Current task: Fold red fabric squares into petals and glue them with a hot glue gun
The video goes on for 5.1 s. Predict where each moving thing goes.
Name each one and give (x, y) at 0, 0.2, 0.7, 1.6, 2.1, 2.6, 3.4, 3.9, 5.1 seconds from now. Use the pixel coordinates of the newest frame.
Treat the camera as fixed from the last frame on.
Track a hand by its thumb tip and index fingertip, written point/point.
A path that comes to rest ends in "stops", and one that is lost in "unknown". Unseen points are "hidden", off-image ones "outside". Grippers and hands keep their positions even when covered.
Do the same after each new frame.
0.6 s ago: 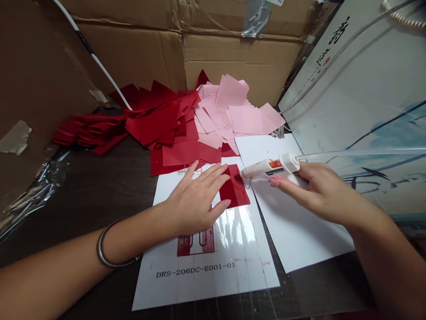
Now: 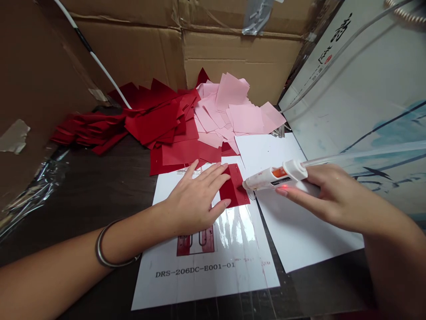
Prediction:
white hot glue gun: (280, 176) (281, 179) (285, 177) (291, 153) (283, 150) stops
left hand: (229, 200)/(229, 178) (229, 200)/(229, 179) (229, 200)/(230, 180) (229, 200)/(229, 180) (229, 200)/(229, 179) (229, 201)/(230, 179) (229, 200)/(229, 174) (229, 201)/(226, 181) (218, 194)/(219, 180)
right hand: (280, 189)/(314, 199) (282, 196)/(309, 203) (291, 192)/(279, 183) (285, 171)/(289, 175) (276, 159)/(285, 171) (281, 186)/(285, 175) (249, 177)/(247, 191) (243, 188)/(231, 176) (233, 194)/(223, 179)

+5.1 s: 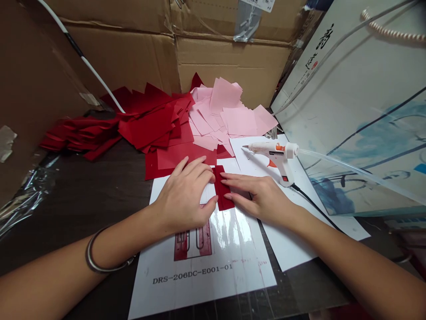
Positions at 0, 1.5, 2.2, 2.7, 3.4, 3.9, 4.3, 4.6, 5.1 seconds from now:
left hand: (215, 197)/(215, 183) (215, 197)/(221, 179) (215, 197)/(220, 180) (217, 189)/(219, 164) (213, 176)/(217, 170) (210, 172)/(213, 167) (214, 175)/(219, 174) (214, 174)/(218, 176) (214, 173)/(214, 180)
right hand: (229, 197)/(219, 182) (230, 230)/(223, 207) (231, 188)/(239, 190) (226, 193)/(234, 196) (219, 200)/(223, 207) (221, 203)/(224, 209) (221, 204)/(229, 212) (220, 201)/(224, 208) (220, 208)/(232, 214)

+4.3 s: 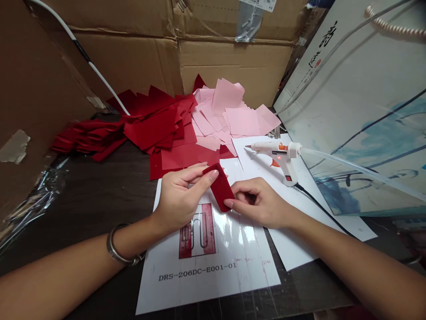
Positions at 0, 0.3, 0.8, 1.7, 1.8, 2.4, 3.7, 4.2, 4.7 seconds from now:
white hot glue gun: (280, 154) (280, 154) (280, 154) (280, 154) (280, 154) (280, 154) (283, 159) (272, 183) (266, 189)
red fabric piece: (221, 187) (220, 185) (219, 185) (223, 176) (220, 176) (221, 182) (222, 186) stops
left hand: (217, 174)/(222, 174) (217, 174)/(221, 175) (217, 172)/(217, 180) (223, 181)/(220, 163) (222, 178)/(220, 164) (226, 191)/(228, 165) (223, 192)/(230, 181) (224, 190)/(229, 179) (218, 187)/(219, 189)
right hand: (224, 203)/(232, 211) (223, 200)/(228, 207) (224, 207)/(236, 214) (222, 197)/(228, 207) (222, 200)/(223, 198) (230, 182)/(232, 189) (276, 169)/(280, 183) (268, 193)/(273, 200) (266, 199)/(271, 205)

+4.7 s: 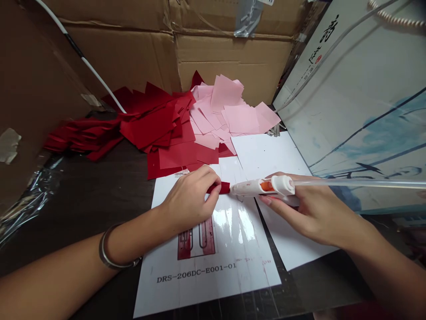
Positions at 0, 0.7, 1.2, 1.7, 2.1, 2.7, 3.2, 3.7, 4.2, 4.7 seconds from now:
white hot glue gun: (266, 188) (265, 182) (264, 178) (269, 177) (277, 156) stops
red fabric piece: (222, 188) (222, 187) (222, 188) (222, 187) (220, 186) (218, 179) (221, 187) (223, 194) (232, 197) (235, 218)
left hand: (217, 186)/(218, 189) (217, 187)/(219, 189) (218, 188)/(220, 189) (218, 187)/(219, 189) (214, 194)/(225, 180) (222, 185)/(227, 170) (226, 193)/(234, 175) (227, 197)/(235, 193) (229, 193)/(227, 196) (227, 195)/(227, 205)
right hand: (266, 198)/(271, 204) (265, 194)/(279, 204) (262, 190)/(269, 197) (268, 190)/(277, 200) (269, 163)/(270, 170) (256, 214)/(257, 193) (240, 193)/(233, 188) (239, 199)/(233, 195) (238, 192)/(237, 193) (237, 195)/(243, 202)

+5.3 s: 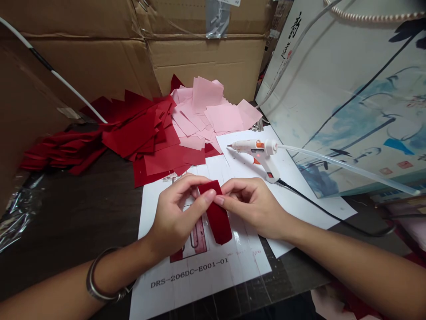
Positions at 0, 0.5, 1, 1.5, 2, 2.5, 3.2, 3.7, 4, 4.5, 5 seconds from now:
red fabric piece: (217, 213) (213, 216) (214, 213) (217, 211) (219, 214) (218, 212) (217, 177) (216, 180) (215, 186) (212, 187) (213, 181)
left hand: (211, 190)/(213, 194) (216, 194)/(221, 202) (218, 193)/(217, 191) (214, 189)/(214, 192) (216, 192)/(216, 191) (214, 189)/(214, 188) (198, 179)/(191, 224) (192, 178)/(190, 208) (213, 200)/(217, 188) (215, 196)/(222, 196) (211, 192)/(216, 190)
right hand: (215, 200)/(217, 205) (211, 208)/(215, 210) (214, 200)/(215, 205) (220, 191)/(226, 199) (221, 190)/(223, 194) (222, 189)/(224, 193) (236, 196)/(230, 200) (236, 196)/(229, 197) (231, 195)/(223, 195) (225, 198)/(221, 196) (227, 195)/(222, 196)

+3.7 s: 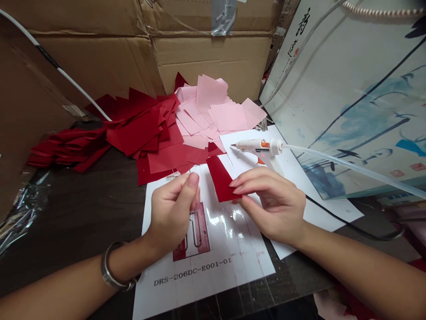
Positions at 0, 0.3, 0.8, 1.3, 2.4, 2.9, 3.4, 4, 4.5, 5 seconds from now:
red fabric piece: (222, 180) (220, 185) (217, 186) (218, 180) (211, 210) (209, 209) (209, 207) (207, 207) (208, 207) (209, 202)
left hand: (197, 177)/(194, 207) (217, 199)/(223, 187) (219, 195)/(227, 195) (215, 191)/(221, 189) (212, 189)/(235, 177) (207, 184)/(231, 176) (212, 185)/(234, 177) (198, 177)/(225, 175) (200, 175)/(224, 171) (212, 183)/(230, 172)
right hand: (241, 195)/(234, 197) (236, 195)/(229, 195) (230, 197)/(226, 195) (232, 194)/(228, 195) (214, 213)/(213, 221) (215, 213)/(218, 226) (214, 212)/(225, 227) (214, 212)/(218, 228) (214, 210)/(222, 226) (215, 205)/(216, 219)

